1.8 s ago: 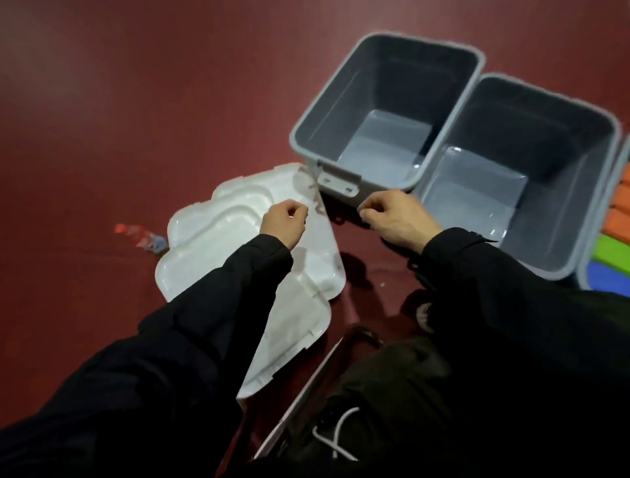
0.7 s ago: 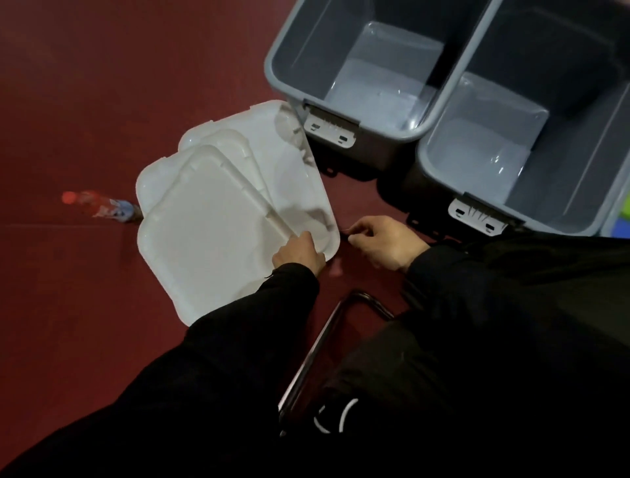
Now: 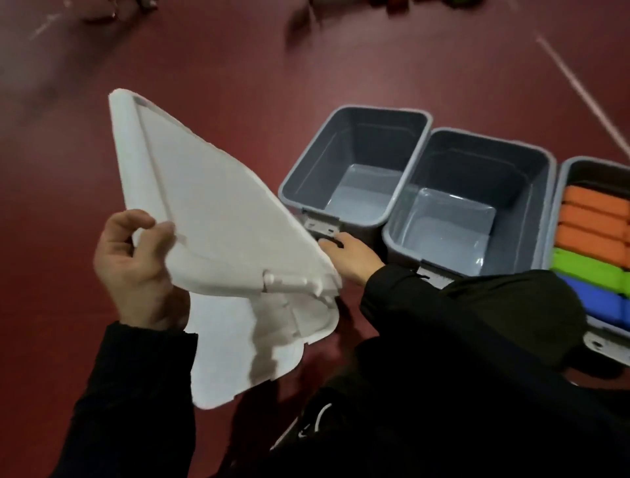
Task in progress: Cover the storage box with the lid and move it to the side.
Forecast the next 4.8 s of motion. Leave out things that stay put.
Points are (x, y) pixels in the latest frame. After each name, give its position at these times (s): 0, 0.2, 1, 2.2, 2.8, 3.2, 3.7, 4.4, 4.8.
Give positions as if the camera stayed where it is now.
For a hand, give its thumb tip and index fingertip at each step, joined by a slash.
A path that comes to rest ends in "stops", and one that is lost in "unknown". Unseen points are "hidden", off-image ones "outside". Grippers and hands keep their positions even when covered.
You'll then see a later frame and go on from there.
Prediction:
white plastic lid: (207, 207) (280, 154) outside outside outside outside outside outside outside
grey storage box: (593, 251) (593, 251) (593, 251) (593, 251) (570, 325) (583, 384) (579, 349) (604, 377) (597, 373)
right hand: (320, 239)/(330, 240) (386, 196)/(396, 204) outside outside outside outside outside outside outside

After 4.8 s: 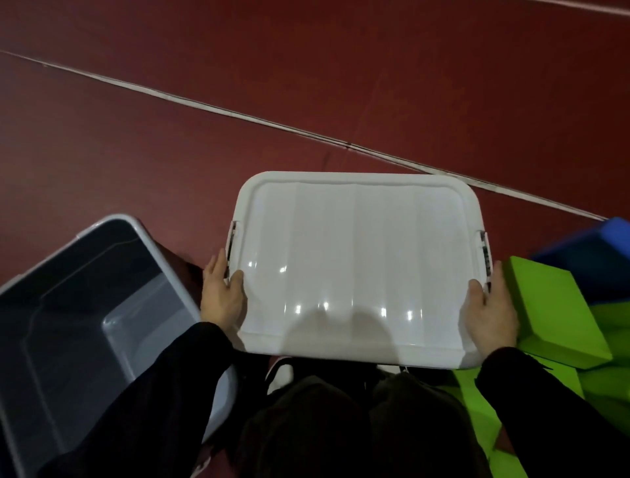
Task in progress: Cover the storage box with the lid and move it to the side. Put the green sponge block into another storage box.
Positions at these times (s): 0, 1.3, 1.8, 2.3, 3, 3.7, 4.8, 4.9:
white plastic lid: (356, 268) (351, 267) (401, 153) (456, 93) stops
grey storage box: (354, 325) (349, 319) (382, 234) (427, 162) stops
grey storage box: (108, 335) (108, 335) (108, 335) (108, 335) (108, 335) (216, 260) (366, 264) (366, 264)
left hand: (239, 271)/(230, 250) (291, 333)/(297, 330) (315, 193)/(314, 198) (325, 208)/(337, 219) (94, 339)/(144, 331) (163, 265)/(197, 268) (446, 356)/(440, 353) (462, 357)/(454, 350)
right hand: (475, 280)/(498, 262) (424, 336)/(413, 334) (446, 220)/(441, 215) (452, 178)/(445, 179) (165, 330)/(192, 304) (308, 267)/(315, 263) (500, 431)/(503, 427) (514, 458)/(515, 454)

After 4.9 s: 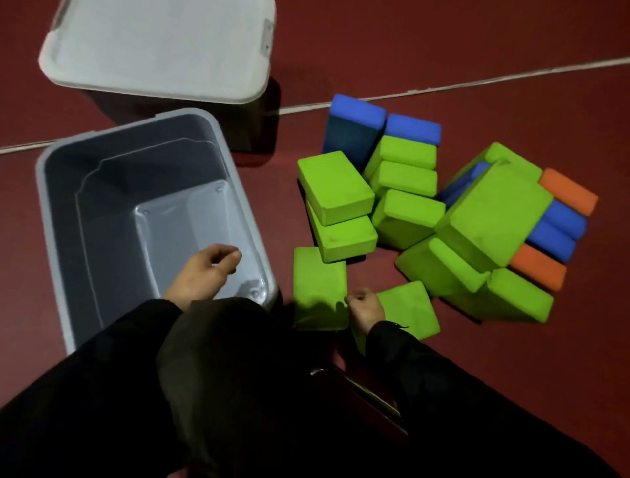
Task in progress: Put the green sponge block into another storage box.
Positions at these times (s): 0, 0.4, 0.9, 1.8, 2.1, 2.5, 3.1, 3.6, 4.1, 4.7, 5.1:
green sponge block: (494, 214) (494, 214) (495, 214) (397, 224) (400, 207) (218, 145) (103, 318) (141, 323) (140, 324) (140, 330) (137, 325)
green sponge block: (441, 266) (441, 266) (441, 266) (441, 262) (459, 251) (397, 180) (195, 258) (216, 287) (218, 299) (214, 295) (203, 286)
left hand: (239, 254)/(240, 254) (352, 208)/(345, 210) (397, 271)/(387, 268) (397, 238)/(354, 229) (411, 210)/(348, 164) (233, 161)/(112, 42) (157, 317)/(125, 271) (173, 328)/(176, 291) (182, 325)/(169, 294) (197, 307)/(173, 279) (229, 281)/(215, 259)
right hand: (345, 299)/(352, 296) (400, 286)/(396, 284) (497, 237)/(499, 270) (451, 276)/(471, 249) (457, 270)/(482, 243) (424, 198)/(451, 141) (210, 269)/(219, 219) (230, 306)/(211, 268) (214, 317)/(210, 276) (220, 307)/(199, 282) (287, 266)/(281, 245)

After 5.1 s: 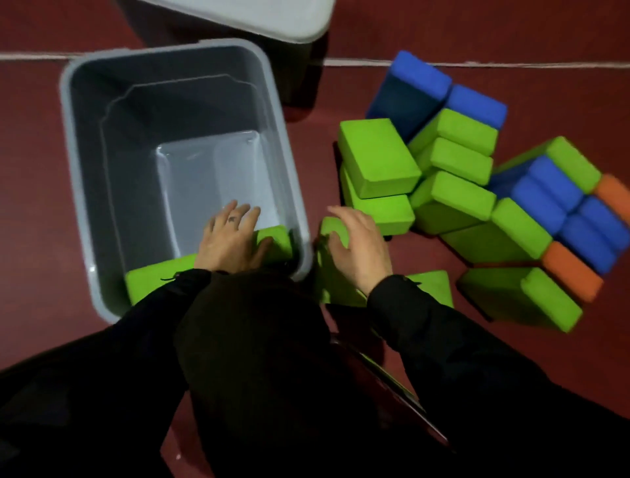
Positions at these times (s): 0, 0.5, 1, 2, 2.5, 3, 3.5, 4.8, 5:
green sponge block: (378, 156) (378, 156) (378, 156) (396, 157) (396, 75) (142, 61) (170, 215) (176, 230) (176, 230)
green sponge block: (379, 209) (379, 209) (379, 209) (405, 231) (431, 181) (274, 134) (228, 185) (248, 210) (248, 210)
left hand: (270, 241)/(255, 216) (344, 204)/(339, 182) (371, 225)/(364, 215) (382, 225)/(392, 166) (403, 176)/(443, 113) (158, 144)/outside (161, 244)/(157, 179) (327, 226)/(325, 199) (375, 259)/(370, 235)
right hand: (336, 236)/(331, 212) (409, 287)/(413, 284) (403, 217)/(415, 229) (417, 224)/(433, 241) (442, 170)/(470, 173) (293, 127)/(360, 92) (227, 207)/(210, 143) (360, 191)/(363, 174) (418, 252)/(421, 238)

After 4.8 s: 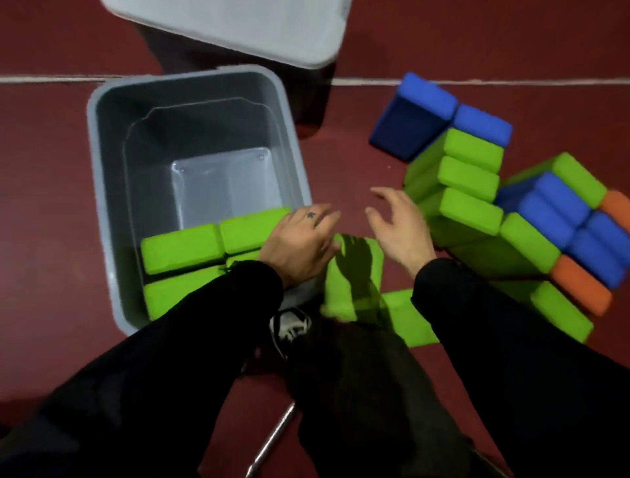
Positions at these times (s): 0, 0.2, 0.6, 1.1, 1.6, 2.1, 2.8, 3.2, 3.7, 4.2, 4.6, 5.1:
green sponge block: (352, 278) (352, 278) (352, 278) (364, 283) (373, 287) (451, 253) (164, 184) (188, 199) (183, 206) (174, 215) (180, 210) (180, 210)
green sponge block: (408, 317) (408, 317) (408, 317) (414, 316) (432, 306) (524, 263) (244, 138) (250, 177) (253, 196) (245, 193) (254, 191) (254, 191)
left hand: (337, 245)/(334, 218) (383, 275)/(378, 251) (384, 272)/(385, 246) (359, 276)/(350, 247) (374, 285)/(355, 250) (432, 269)/(434, 197) (162, 215)/(122, 150) (190, 228)/(180, 178) (191, 213)/(174, 189) (225, 227)/(202, 194) (267, 215)/(233, 185) (473, 241)/(484, 209)
right hand: (368, 211)/(371, 194) (425, 268)/(427, 254) (429, 307)/(447, 297) (428, 309)/(445, 315) (446, 297)/(478, 299) (535, 278)/(589, 267) (255, 160)/(275, 92) (253, 204)/(241, 149) (239, 212)/(243, 167) (238, 218)/(230, 183) (359, 192)/(358, 181) (517, 252)/(532, 237)

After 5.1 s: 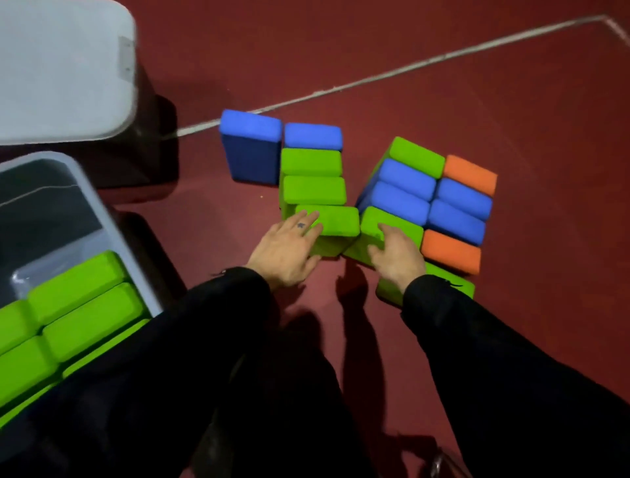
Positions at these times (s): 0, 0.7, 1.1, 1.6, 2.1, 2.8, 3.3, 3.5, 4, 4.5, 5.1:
green sponge block: (327, 227) (317, 249) (215, 226) outside outside outside outside stops
green sponge block: (386, 233) (374, 250) (331, 224) outside (9, 237) (56, 253) (64, 256) stops
pair of green sponge blocks: (312, 177) (312, 177) (312, 177) (312, 177) (312, 177) (312, 177) (312, 177) (312, 177) (312, 177) (312, 185) (310, 213)
left hand: (317, 256)/(319, 220) (299, 266)/(304, 237) (192, 271)/(169, 204) outside outside outside (16, 303)/(6, 280) (64, 275)/(66, 254) (257, 244)/(255, 217) (239, 273)/(239, 250) (287, 249)/(265, 230)
right hand: (369, 248)/(381, 227) (382, 274)/(387, 241) (345, 243)/(363, 192) outside (22, 250)/outside (45, 282)/(40, 227) (43, 276)/(33, 237) (76, 238)/(76, 224) (315, 221)/(324, 184) (291, 221)/(290, 164) (286, 246)/(292, 208)

